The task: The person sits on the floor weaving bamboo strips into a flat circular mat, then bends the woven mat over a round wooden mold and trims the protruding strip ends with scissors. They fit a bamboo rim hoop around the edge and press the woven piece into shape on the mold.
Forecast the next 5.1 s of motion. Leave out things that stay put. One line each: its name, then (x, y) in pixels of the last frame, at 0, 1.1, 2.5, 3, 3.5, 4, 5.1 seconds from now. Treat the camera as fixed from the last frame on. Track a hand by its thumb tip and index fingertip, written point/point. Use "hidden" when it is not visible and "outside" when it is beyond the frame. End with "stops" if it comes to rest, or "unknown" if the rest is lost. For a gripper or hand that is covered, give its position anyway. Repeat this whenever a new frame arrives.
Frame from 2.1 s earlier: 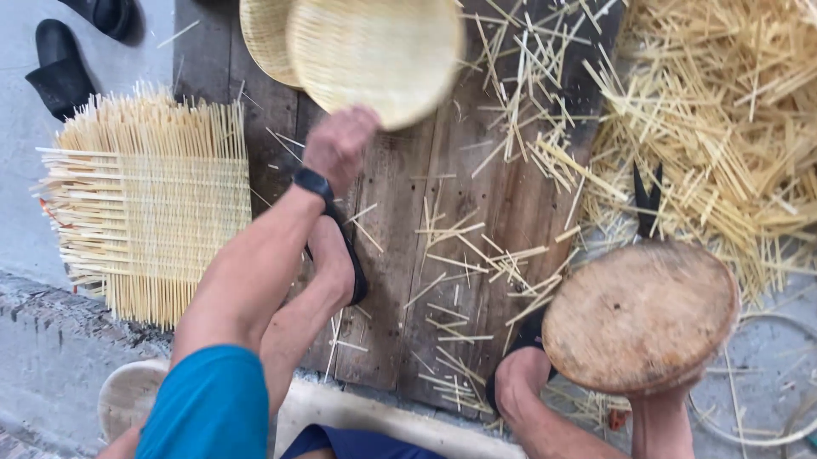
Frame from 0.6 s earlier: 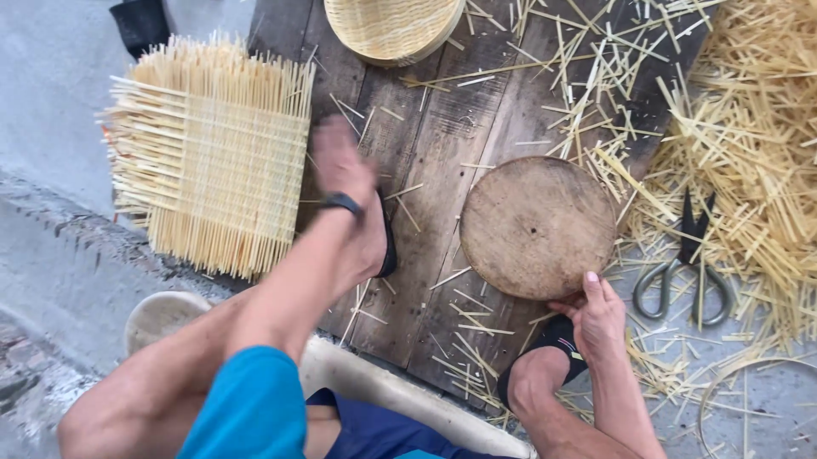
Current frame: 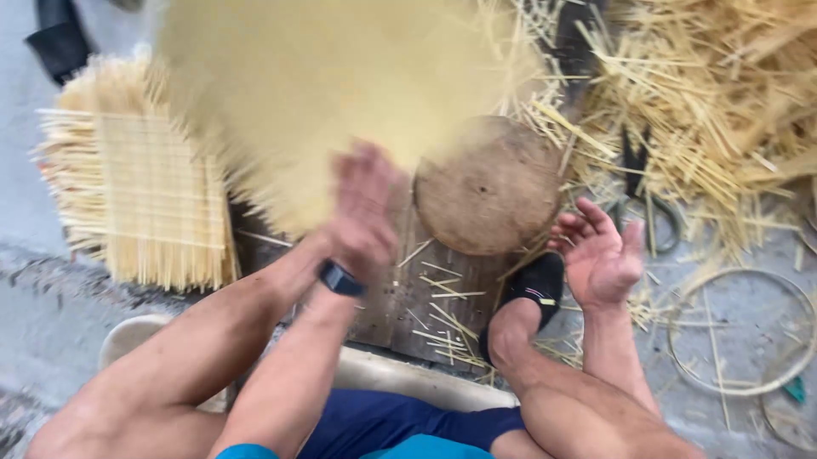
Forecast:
woven bamboo piece: (338, 89) (508, 179) (514, 199) stops
thin bamboo rim hoop: (743, 331) (743, 331) (660, 196) (593, 266) (564, 215) (523, 182) (515, 195)
left hand: (382, 211)/(387, 162) (474, 211)/(452, 165) (515, 157)/(540, 163) (515, 166)/(527, 193) (482, 139)/(490, 160) (443, 162)/(445, 158) (441, 180)/(440, 170)
right hand: (634, 214)/(587, 201) (551, 229)/(583, 207) (781, 289)/(752, 268) (759, 249)/(690, 269) (682, 241)/(671, 229) (598, 198)/(608, 192) (598, 197)/(606, 190)

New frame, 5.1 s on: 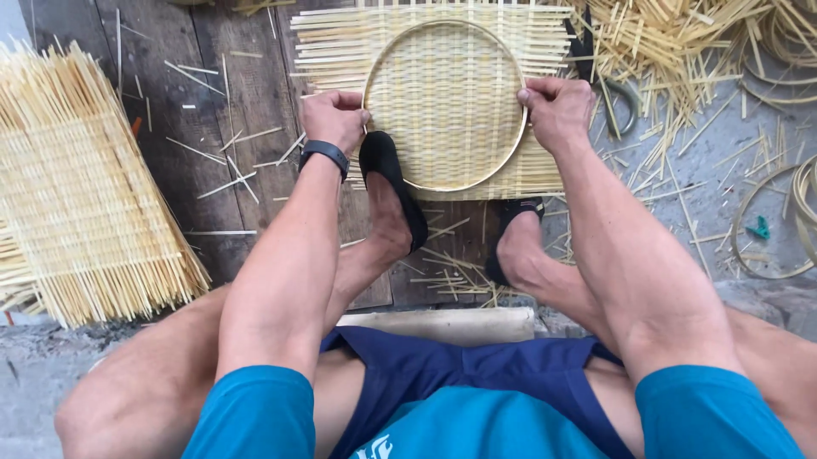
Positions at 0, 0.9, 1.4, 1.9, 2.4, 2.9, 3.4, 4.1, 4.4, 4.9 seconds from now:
round wooden mold: hidden hidden hidden hidden hidden hidden hidden (443, 76) (445, 78) (450, 45)
woven bamboo piece: (442, 105) (445, 65) (455, 59) (446, 71) (444, 95) (438, 97) (434, 60) (453, 62) (454, 62) (460, 30)
thin bamboo rim hoop: (444, 106) (446, 75) (453, 64) (446, 73) (444, 97) (438, 94) (436, 56) hidden hidden hidden
large black-bladed scissors: (592, 74) (592, 74) (592, 74) (592, 74) (592, 74) (592, 74) (592, 74) (564, 95) (570, 114) (600, 126)
left hand: (364, 109)/(360, 97) (432, 21)/(427, 1) outside (446, 0)/(437, 17) (442, 19)/(428, 39) (385, 27)/(383, 70) (429, 24)/(400, 15) (452, 122)/(434, 24) (468, 129)/(459, 19) (462, 127)/(483, 17)
right hand: (523, 89)/(529, 80) (413, 163)/(421, 87) (415, 165)/(405, 106) (465, 9)/(464, 1) (509, 27)/(508, 45) (495, 27)/(488, 56) (584, 19)/(592, 41) (562, 140)/(591, 116) (560, 146)/(583, 129) (569, 146)/(577, 160)

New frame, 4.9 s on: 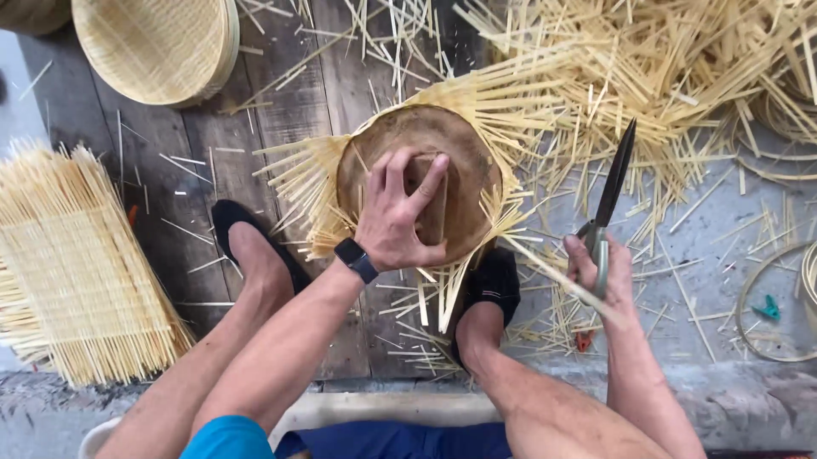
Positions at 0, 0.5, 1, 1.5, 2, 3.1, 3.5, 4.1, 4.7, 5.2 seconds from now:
round wooden mold: (419, 182) (412, 196) (426, 193) (433, 203) (436, 204) (437, 209) (432, 213) (427, 209) (430, 213) (432, 215)
woven bamboo piece: (419, 182) (412, 196) (426, 193) (433, 203) (436, 204) (435, 209) (430, 212) (424, 209) (430, 213) (432, 212)
large black-bladed scissors: (600, 219) (555, 216) (530, 185) (529, 180) (516, 167) (518, 170) (519, 173) (517, 167) (509, 163) (502, 174)
left hand: (439, 249)/(444, 164) (443, 243)/(417, 175) (463, 225)/(441, 178) (460, 236)/(456, 187) (446, 250)/(461, 206) (451, 230)/(414, 165) (441, 242)/(428, 170) (473, 234)/(432, 182) (457, 250)/(449, 197) (442, 270)/(458, 218)
right hand: (562, 248)/(574, 258) (543, 237)/(573, 233) (537, 204)/(563, 210) (530, 187)/(560, 184) (532, 178)/(553, 171) (553, 175)/(567, 176) (547, 174)/(560, 178) (548, 178)/(563, 178) (524, 174)/(542, 172) (535, 181)/(546, 171)

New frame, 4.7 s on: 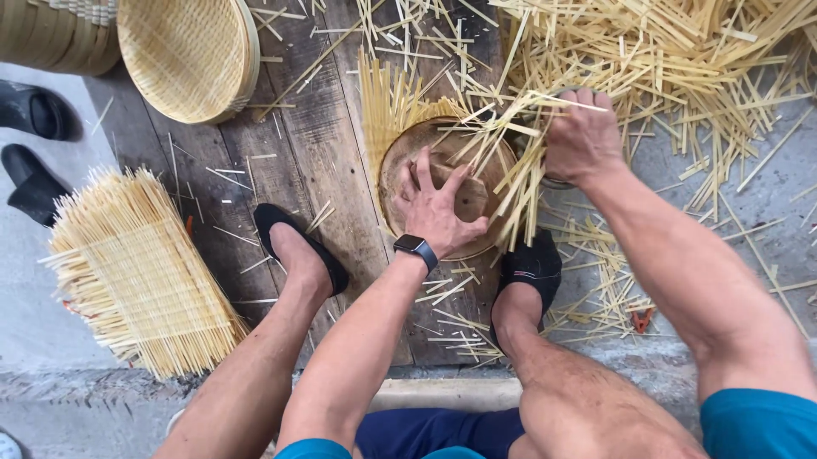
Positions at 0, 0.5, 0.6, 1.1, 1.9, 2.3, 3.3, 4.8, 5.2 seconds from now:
large black-bladed scissors: (531, 122) (525, 135) (540, 133) (538, 140) (514, 132) (514, 135) (517, 141) (624, 152) (624, 152)
left hand: (481, 223)/(466, 168) (467, 245)/(478, 189) (458, 250)/(482, 187) (484, 199)/(424, 143) (470, 220)/(442, 144) (463, 230)/(464, 155) (439, 236)/(467, 178) (446, 112)/(435, 111) (444, 113)/(433, 102)
right hand: (550, 132)/(571, 126) (562, 138)/(575, 125) (581, 140)/(593, 136) (574, 156)/(591, 159) (562, 141)/(584, 133) (552, 135)/(568, 126) (560, 149)/(568, 140) (503, 168)/(512, 170) (514, 163)/(519, 169)

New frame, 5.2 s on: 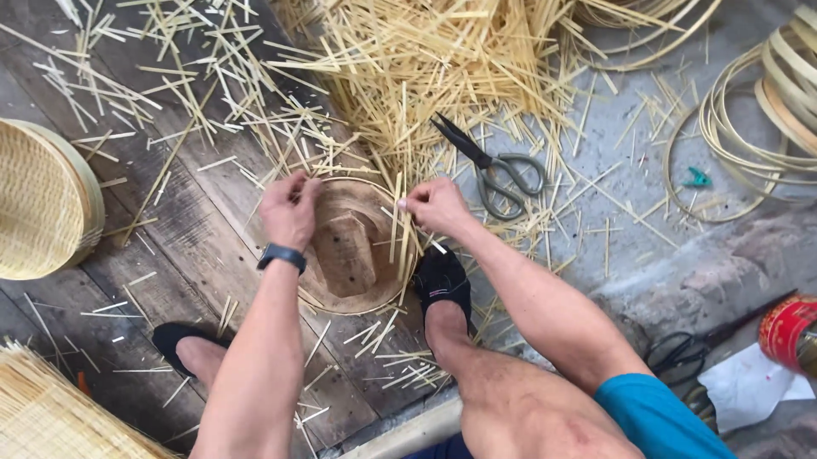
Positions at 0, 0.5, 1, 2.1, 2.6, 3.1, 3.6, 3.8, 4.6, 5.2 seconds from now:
round wooden mold: (349, 246) (342, 233) (331, 224) (277, 280) (286, 261) (335, 274) (314, 257) (334, 242) (283, 289) (283, 289)
woven bamboo piece: (349, 246) (345, 234) (321, 230) (233, 314) (205, 304) (127, 345) (206, 303) (215, 289) outside outside
thin bamboo rim hoop: (349, 246) (345, 234) (321, 230) (235, 315) (209, 305) (127, 345) (206, 303) (215, 289) outside outside
left hand: (319, 181)/(306, 174) (274, 239)/(272, 241) (321, 273)/(328, 266) (279, 307)/(277, 294) (260, 289)/(252, 252) (83, 310)/(138, 304) (169, 254)/(192, 246) (224, 229)/(212, 222) (56, 261)/(55, 237) (85, 254)/(73, 236)
right hand: (400, 202)/(407, 206) (400, 210)/(408, 214) (403, 223)/(404, 229) (344, 302)/(346, 183) (320, 264)/(340, 193) (425, 226)/(397, 211) (399, 251)/(385, 226) (405, 257)/(394, 244) (427, 259)/(421, 257) (429, 264)/(422, 261)

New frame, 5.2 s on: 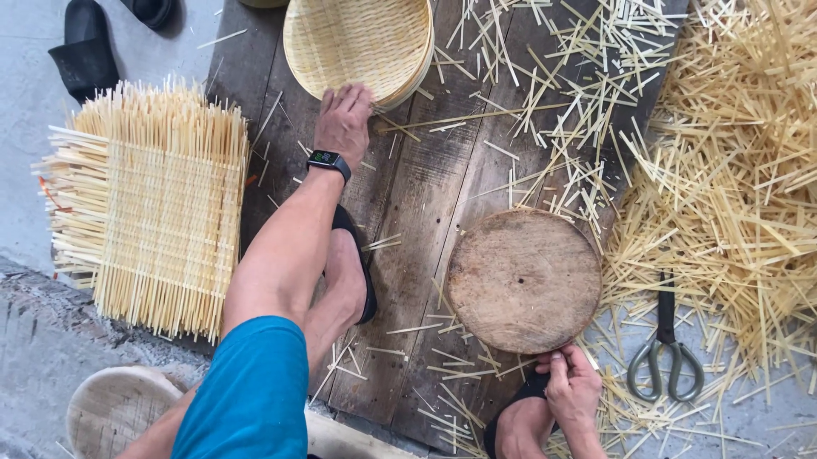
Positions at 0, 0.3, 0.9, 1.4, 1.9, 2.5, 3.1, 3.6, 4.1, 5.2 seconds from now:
woven bamboo piece: (356, 38) (361, 73) (361, 73) (361, 73) hidden hidden hidden hidden hidden hidden
thin bamboo rim hoop: (356, 38) (361, 73) (361, 73) (361, 73) hidden hidden hidden hidden hidden hidden
woven bamboo mat: (166, 214) (166, 214) (146, 222) (203, 134) (529, 265) (530, 260) (532, 251) (541, 247) (533, 246) (550, 240)
left hand: (360, 111)/(368, 93) (284, 198)/(208, 158) (204, 257)/(190, 249) (257, 188)/(244, 137) (475, 337)/(489, 301) (477, 279)/(458, 235) (493, 302)/(509, 247) (496, 322)/(533, 276) (491, 326)/(529, 277) (498, 314)/(539, 265)
right hand: (556, 353)/(549, 345) (557, 340)/(544, 346) (528, 336)/(519, 337) (587, 326)/(579, 319) (600, 322)/(594, 312) (569, 306)/(600, 289) (564, 305)/(597, 287) (785, 359)/outside (808, 343)/outside outside

